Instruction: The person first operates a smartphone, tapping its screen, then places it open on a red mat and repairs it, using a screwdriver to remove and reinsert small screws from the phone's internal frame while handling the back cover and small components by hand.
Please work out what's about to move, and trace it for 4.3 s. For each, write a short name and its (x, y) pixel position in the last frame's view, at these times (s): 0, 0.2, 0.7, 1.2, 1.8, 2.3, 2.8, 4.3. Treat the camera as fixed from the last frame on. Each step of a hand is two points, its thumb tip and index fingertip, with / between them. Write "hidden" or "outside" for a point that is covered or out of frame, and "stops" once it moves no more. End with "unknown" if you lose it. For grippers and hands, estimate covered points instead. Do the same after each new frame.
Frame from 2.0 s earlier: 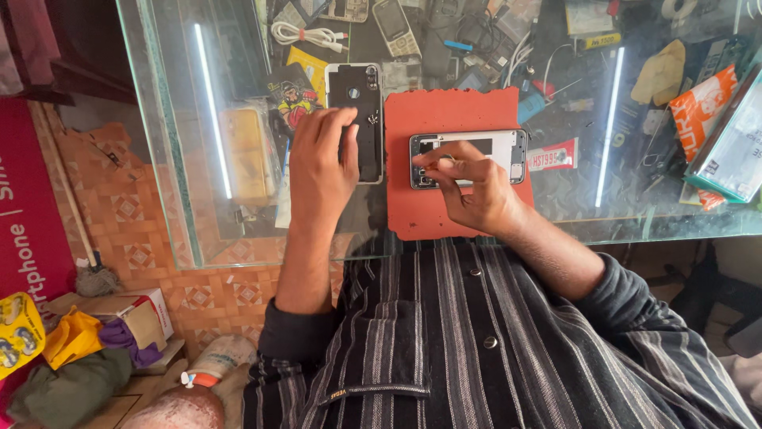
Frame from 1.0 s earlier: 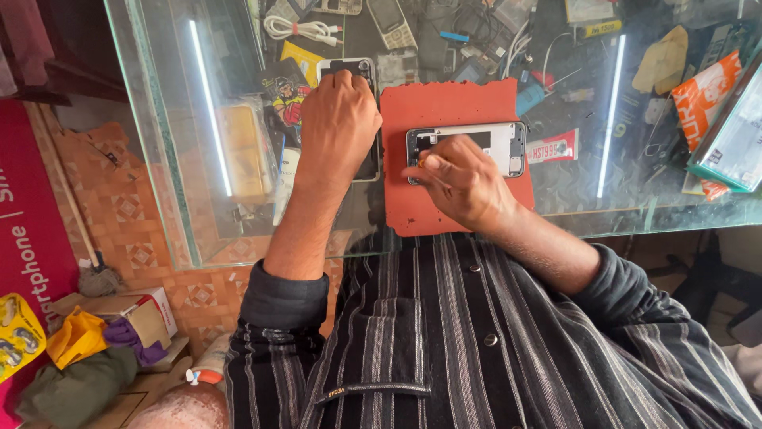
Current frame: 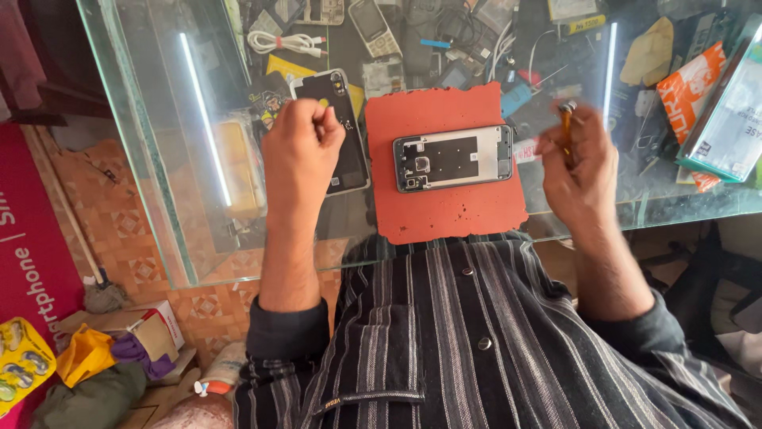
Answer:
orange precision screwdriver: (567, 133) (536, 173) (513, 170) (537, 183) (511, 203) (496, 152) stops
opened smartphone: (454, 158) (454, 159) (435, 153) (424, 150) stops
tiny screw: hidden hidden (379, 185) (464, 195) (471, 196) hidden hidden hidden
left hand: (331, 113)/(316, 119) (320, 128)/(313, 130) (364, 190)/(346, 180) (458, 201)/(436, 186) (462, 197)/(436, 181) (443, 161)/(457, 136) (441, 164)/(456, 131) (468, 176)/(461, 131)
right hand: (542, 143)/(558, 111) (515, 174)/(523, 172) (489, 176)/(499, 167) (518, 185)/(578, 170) (499, 203)/(553, 209) (496, 154)/(521, 152) (494, 153)/(519, 153) (488, 153)/(519, 149)

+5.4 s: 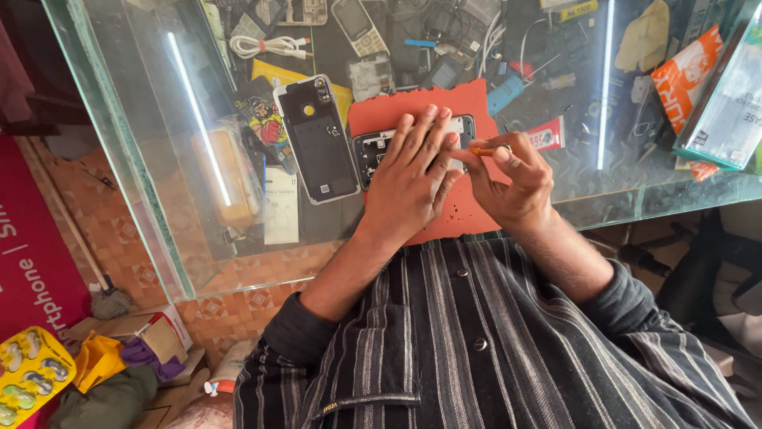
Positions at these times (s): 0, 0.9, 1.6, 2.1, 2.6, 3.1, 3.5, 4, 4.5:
orange precision screwdriver: (483, 150) (475, 150) (484, 148) (473, 150) (483, 143) (480, 146) (512, 184) (499, 195) (483, 170)
left hand: (460, 170)/(453, 131) (433, 168)/(441, 134) (383, 143)/(383, 128) (325, 128)/(320, 132) (316, 128)/(310, 128) (334, 149)/(304, 138) (447, 194)/(412, 181) (452, 193)/(418, 180) (445, 177)/(439, 156)
right hand: (461, 150)/(500, 141) (462, 157)/(494, 146) (472, 149)/(504, 135) (464, 160)/(493, 149) (468, 143)/(501, 138) (466, 145)/(493, 137) (493, 186)/(561, 182) (484, 195)/(534, 201) (483, 173)/(511, 175)

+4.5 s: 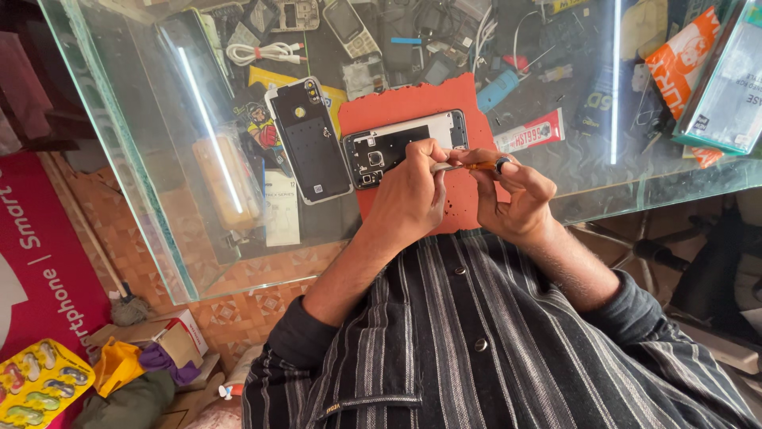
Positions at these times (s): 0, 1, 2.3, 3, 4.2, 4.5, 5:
orange precision screwdriver: (479, 166) (476, 167) (479, 164) (505, 152) (502, 185) (475, 145) (464, 124)
left hand: (442, 175)/(434, 154) (443, 168)/(435, 134) (387, 136)/(384, 122) (326, 128)/(319, 135) (443, 175)/(407, 172) (449, 152)/(419, 138) (433, 148)/(423, 122)
right hand: (479, 169)/(505, 168) (464, 167)/(487, 153) (457, 165)/(495, 161) (486, 158)/(532, 148) (484, 182)/(544, 193) (472, 148)/(500, 149) (471, 128)/(489, 120)

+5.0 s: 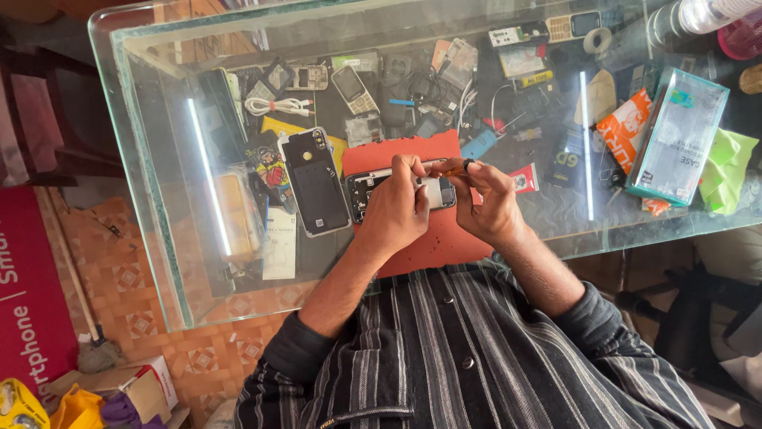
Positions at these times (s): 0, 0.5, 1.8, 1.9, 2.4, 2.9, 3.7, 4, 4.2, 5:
orange precision screwdriver: (450, 170) (451, 174) (450, 176) (451, 178) (456, 176) (505, 178) (510, 190) (496, 206) (486, 237) (487, 236)
tiny screw: hidden hidden hidden hidden hidden hidden hidden (396, 211) (429, 228) (436, 222)
left hand: (422, 192)/(414, 169) (440, 213)/(431, 165) (438, 208)/(429, 171) (437, 207)/(428, 171) (434, 203)/(428, 171) (324, 174)/(319, 172) (325, 192)/(311, 189) (389, 214)/(363, 203) (422, 232)/(386, 220) (428, 227)/(389, 219)
right hand: (456, 175)/(471, 167) (438, 180)/(462, 164) (437, 180)/(467, 173) (438, 183)/(469, 170) (442, 179)/(475, 174) (481, 183)/(535, 175) (484, 194)/(542, 187) (471, 208)/(530, 204) (470, 233)/(521, 239) (472, 232)/(526, 243)

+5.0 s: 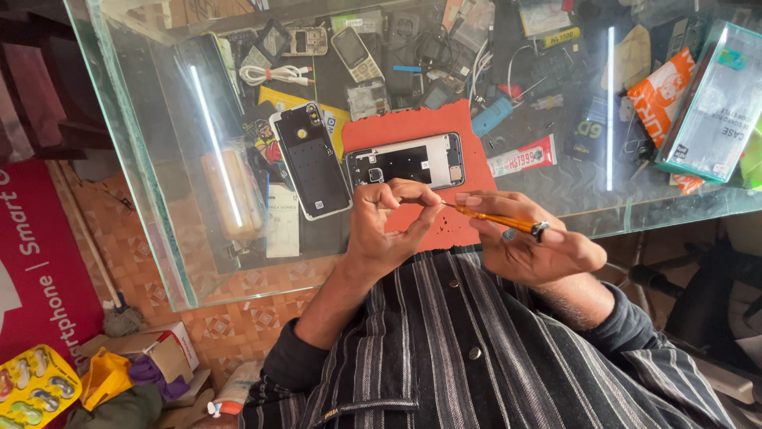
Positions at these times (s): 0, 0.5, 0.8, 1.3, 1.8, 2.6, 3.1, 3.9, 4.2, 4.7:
orange precision screwdriver: (498, 219) (479, 182) (472, 130) (464, 134) (460, 129) (457, 129) (462, 133) (463, 138) stops
left hand: (435, 207)/(393, 199) (442, 179)/(408, 162) (435, 149)/(427, 121) (430, 155)/(425, 124) (446, 175)/(426, 127) (451, 191)/(435, 150) (453, 192)/(437, 149) (453, 192)/(436, 150) (452, 194)/(436, 150) (448, 186)/(436, 150)
right hand: (481, 214)/(541, 228) (473, 184)/(512, 190) (468, 136)/(495, 127) (463, 140)/(486, 131) (456, 136)/(479, 122) (445, 145)/(474, 123) (448, 144)/(475, 129) (449, 138)/(478, 131) (450, 136)/(477, 134) (451, 147)/(473, 137)

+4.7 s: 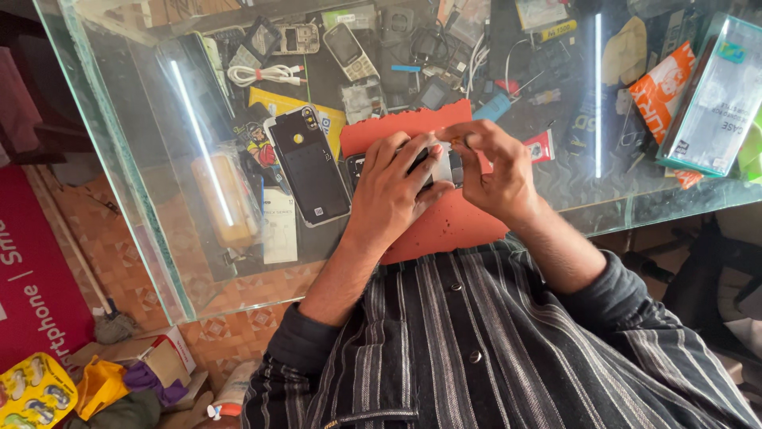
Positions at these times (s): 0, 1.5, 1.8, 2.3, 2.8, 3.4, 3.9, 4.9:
orange precision screwdriver: (458, 139) (536, 123) (559, 132) (549, 150) (515, 209) (488, 182) (478, 159) (478, 159)
left hand: (448, 186)/(435, 150) (321, 155)/(322, 154) (318, 146)/(315, 146) (301, 163)/(290, 167) (451, 205)/(423, 192) (457, 178)/(430, 157) (442, 171)/(441, 147) (441, 187)/(438, 155)
right hand: (451, 146)/(474, 137) (505, 130)/(570, 122) (530, 138)/(597, 130) (521, 152)/(590, 150) (495, 202)/(558, 214) (481, 186)/(517, 194) (478, 165)/(504, 157) (462, 164)/(496, 151)

